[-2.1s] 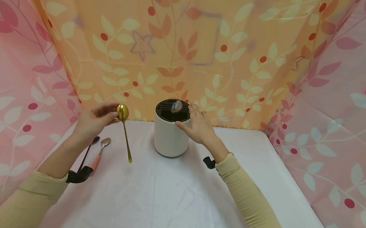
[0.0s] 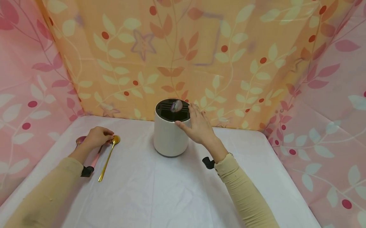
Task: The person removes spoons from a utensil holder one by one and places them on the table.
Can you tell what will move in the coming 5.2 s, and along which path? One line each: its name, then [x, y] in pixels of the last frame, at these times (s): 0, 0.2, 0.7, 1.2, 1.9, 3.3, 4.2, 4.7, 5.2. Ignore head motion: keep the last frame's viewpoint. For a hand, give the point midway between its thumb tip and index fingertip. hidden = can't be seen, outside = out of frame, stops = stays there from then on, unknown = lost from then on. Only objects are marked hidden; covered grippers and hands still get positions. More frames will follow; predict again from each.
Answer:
silver spoon with black handle: [177, 106] [177, 106] [177, 106] [177, 106] [177, 106] [177, 106] [162, 100] [149, 95] [137, 99]
left hand: [112, 137] [111, 137] [114, 136] [127, 120] [156, 105] [173, 103] [152, 88] [128, 78] [110, 79]

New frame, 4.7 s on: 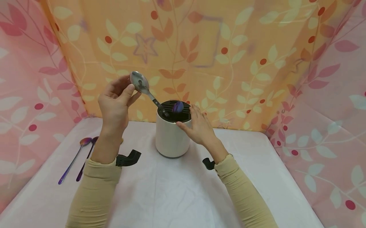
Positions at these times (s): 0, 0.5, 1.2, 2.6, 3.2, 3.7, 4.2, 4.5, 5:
silver spoon with black handle: [151, 96] [139, 100] [137, 135] [125, 154] [125, 156] stops
left hand: [131, 79] [113, 81] [128, 111] [126, 131] [125, 134] [124, 136] [122, 138] [122, 138] [131, 123]

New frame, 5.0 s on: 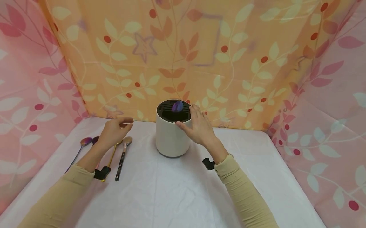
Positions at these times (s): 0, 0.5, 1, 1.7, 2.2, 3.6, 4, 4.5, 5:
iridescent purple spoon with ornate handle: [178, 106] [178, 106] [178, 106] [178, 106] [176, 104] [144, 95] [139, 114] [143, 139] [139, 151]
left hand: [131, 122] [150, 107] [169, 103] [176, 104] [173, 100] [120, 76] [120, 91] [136, 115] [137, 129]

